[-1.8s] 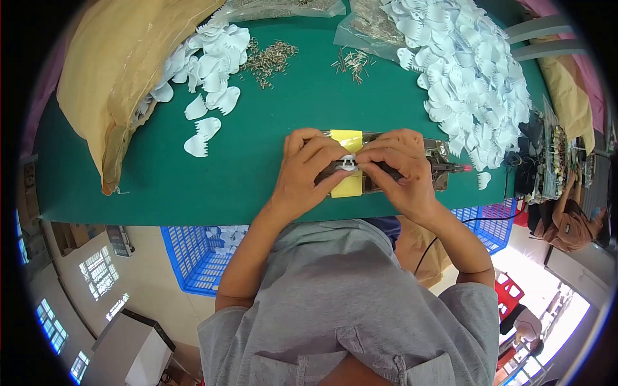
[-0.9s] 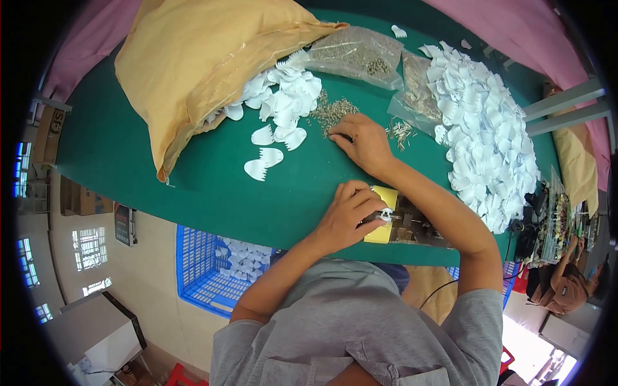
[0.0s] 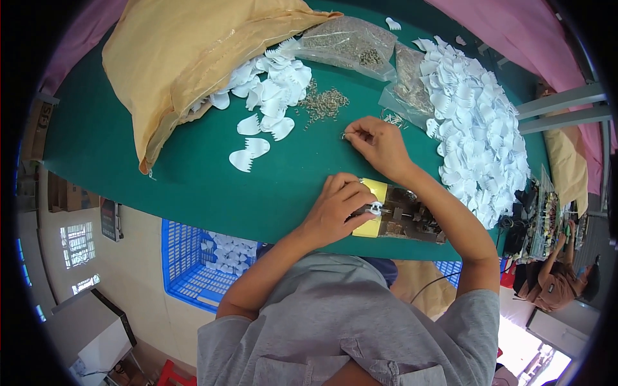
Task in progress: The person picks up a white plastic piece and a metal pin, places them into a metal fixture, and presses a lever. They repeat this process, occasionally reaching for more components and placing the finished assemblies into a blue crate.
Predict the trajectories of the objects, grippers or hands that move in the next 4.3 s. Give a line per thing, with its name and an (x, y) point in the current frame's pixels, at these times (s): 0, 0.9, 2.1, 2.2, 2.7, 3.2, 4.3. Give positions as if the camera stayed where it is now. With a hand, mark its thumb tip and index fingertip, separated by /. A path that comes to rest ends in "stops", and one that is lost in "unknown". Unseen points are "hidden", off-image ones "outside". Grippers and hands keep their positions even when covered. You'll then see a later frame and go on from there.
red-tipped press lever: (463, 224) (463, 224) (463, 224) (463, 224) (463, 224) (467, 226) (482, 229)
white plastic claw clip: (376, 207) (376, 208) (371, 209) (371, 209) (372, 208) (370, 209) (312, 261)
left hand: (370, 217)/(372, 202) (372, 219)/(374, 202) (369, 219)/(369, 203) (369, 219)/(369, 203) (370, 218)/(369, 202) (369, 216)/(368, 203) (320, 268)/(316, 250)
right hand: (351, 139)/(350, 134) (364, 156)/(360, 148) (380, 211)/(383, 206) (380, 212)/(384, 208) (377, 208)/(389, 197) (466, 217)/(457, 219) (502, 212)/(494, 224)

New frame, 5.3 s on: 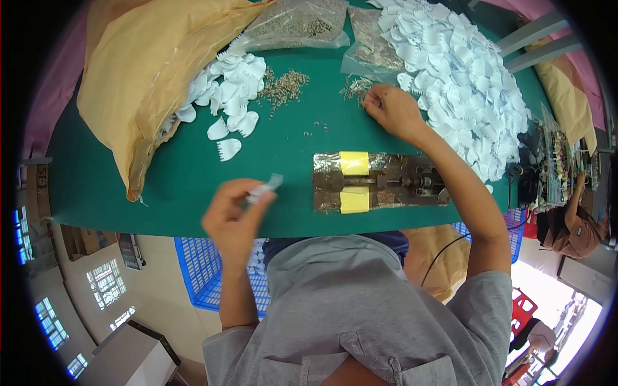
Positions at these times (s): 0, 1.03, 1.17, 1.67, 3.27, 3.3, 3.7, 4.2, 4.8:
white toothed clip half: (264, 189) (357, 187) stops
white toothed clip half: (406, 81) (406, 81) (406, 81) (406, 81) (406, 81) (406, 81) (380, 105) (351, 176) (356, 177)
left hand: (267, 195)/(257, 183) (351, 191)/(352, 184) (354, 191)/(355, 184) (351, 188)/(354, 183) (352, 191)/(355, 189) (352, 191)/(355, 188) (352, 191)/(355, 187) (348, 190)/(339, 170) (353, 190)/(344, 170)
right hand: (367, 104)/(372, 104) (377, 182)/(375, 178) (378, 184)/(377, 179) (377, 183)/(378, 174) (422, 89)/(416, 80) (427, 90)/(420, 80) (393, 108)/(386, 97) (361, 178)/(357, 177) (338, 130)/(336, 124)

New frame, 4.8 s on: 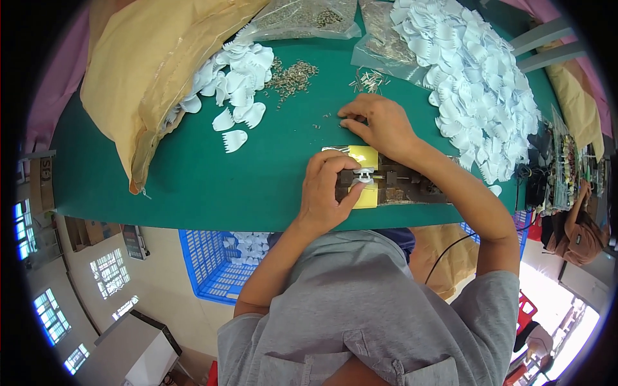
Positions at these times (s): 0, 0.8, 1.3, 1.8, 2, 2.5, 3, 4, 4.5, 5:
red-tipped press lever: (472, 179) (472, 179) (472, 179) (472, 179) (472, 179) (472, 179) (481, 179) (492, 181) (474, 180) (474, 180)
white toothed clip half: (255, 114) (255, 114) (255, 114) (255, 114) (255, 114) (255, 114) (255, 114) (255, 114) (247, 108) (360, 201)
left hand: (361, 184)/(352, 164) (364, 184)/(356, 165) (358, 183)/(351, 161) (357, 184)/(350, 162) (360, 187)/(352, 164) (362, 185)/(355, 161) (365, 183)/(361, 171) (231, 236)/(215, 214) (249, 115)/(244, 108) (357, 207)/(361, 201)
right hand: (347, 123)/(345, 116) (347, 131)/(353, 125) (377, 174)/(376, 172) (371, 174)/(372, 171) (369, 177)/(371, 171) (369, 178)/(374, 162) (482, 174)/(478, 172) (507, 150)/(496, 157) (444, 113)/(445, 105) (436, 102)/(433, 100)

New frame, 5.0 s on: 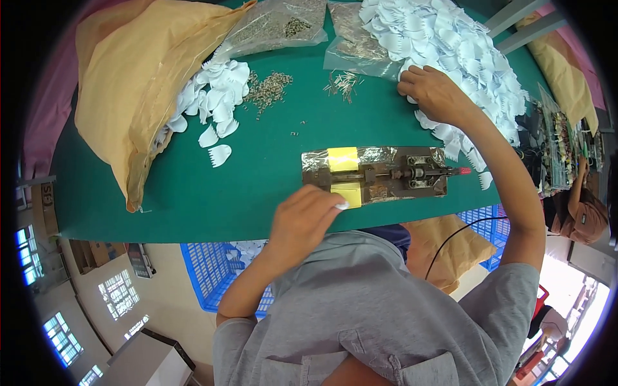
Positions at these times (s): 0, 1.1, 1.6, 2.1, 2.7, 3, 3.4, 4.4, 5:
white toothed clip half: (341, 204) (343, 183) (343, 184) (345, 184) (344, 184) (344, 184) (343, 185) (346, 182) (345, 187)
white toothed clip half: hidden (337, 166) (338, 174) (347, 174) stops
left hand: (340, 209)/(343, 203) (336, 188)/(331, 149) (338, 188)/(330, 146) (343, 189)/(338, 161) (347, 189)/(340, 174) (346, 189)/(338, 174) (348, 190)/(340, 174) (350, 186)/(344, 174) (351, 192)/(343, 178)
right hand: (415, 97)/(411, 95) (345, 168)/(340, 162) (345, 177)/(341, 174) (313, 122)/(318, 118) (353, 168)/(349, 166) (352, 176)/(353, 173) (350, 184)/(350, 179) (392, 120)/(390, 119) (359, 98)/(364, 96)

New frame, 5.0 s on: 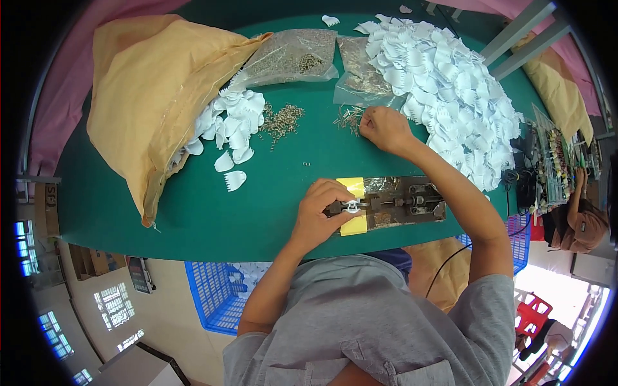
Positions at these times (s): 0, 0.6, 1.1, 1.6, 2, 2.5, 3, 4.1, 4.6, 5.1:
white toothed clip half: (352, 210) (352, 207) (354, 208) (348, 207) (346, 207) (320, 246) hidden hidden hidden hidden
white toothed clip half: (352, 203) (352, 201) (353, 201) (348, 199) (346, 201) (319, 239) hidden hidden hidden hidden
white toothed clip half: (235, 179) (235, 179) (235, 179) (235, 179) (235, 179) (235, 179) (235, 179) (349, 205) stops
white toothed clip half: hidden hidden hidden hidden hidden hidden (429, 139) (346, 193) (349, 198) (348, 198)
left hand: (357, 215)/(349, 203) (357, 212)/(350, 199) (354, 211)/(352, 199) (352, 211)/(349, 198) (351, 210)/(347, 199) (328, 249)/(318, 233) (238, 182)/(230, 173) (343, 211)/(343, 183) stops
right hand: (364, 127)/(368, 125) (367, 204)/(366, 198) (471, 175)/(471, 170) (467, 185)/(464, 188) (463, 173)/(450, 184) (483, 177)/(474, 177) (434, 137)/(433, 129) (365, 200)/(355, 191) (359, 197)/(356, 189) (359, 200)/(358, 196)

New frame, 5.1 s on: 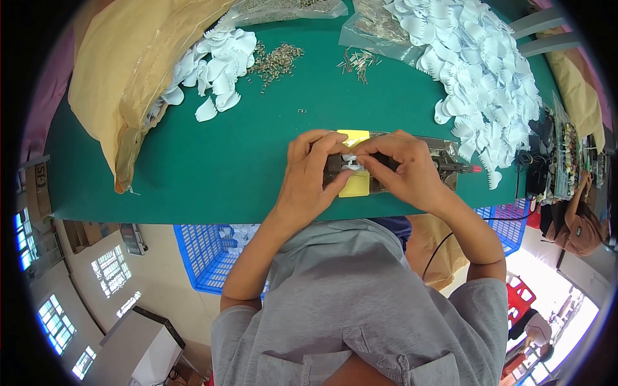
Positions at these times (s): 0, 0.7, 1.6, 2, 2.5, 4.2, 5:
red-tipped press lever: (475, 169) (475, 169) (475, 169) (475, 169) (475, 169) (475, 169) (499, 173)
left hand: (343, 173)/(342, 137) (346, 175)/(342, 139) (351, 175)/(350, 157) (352, 176)/(350, 153) (354, 175)/(352, 154) (354, 172)/(352, 155) (355, 171)/(349, 160)
right hand: (364, 160)/(362, 156) (364, 158)/(360, 152) (375, 92)/(381, 91) (372, 167)/(376, 160) (342, 120)/(339, 115) (360, 160)/(362, 142) (519, 158)/(498, 156)

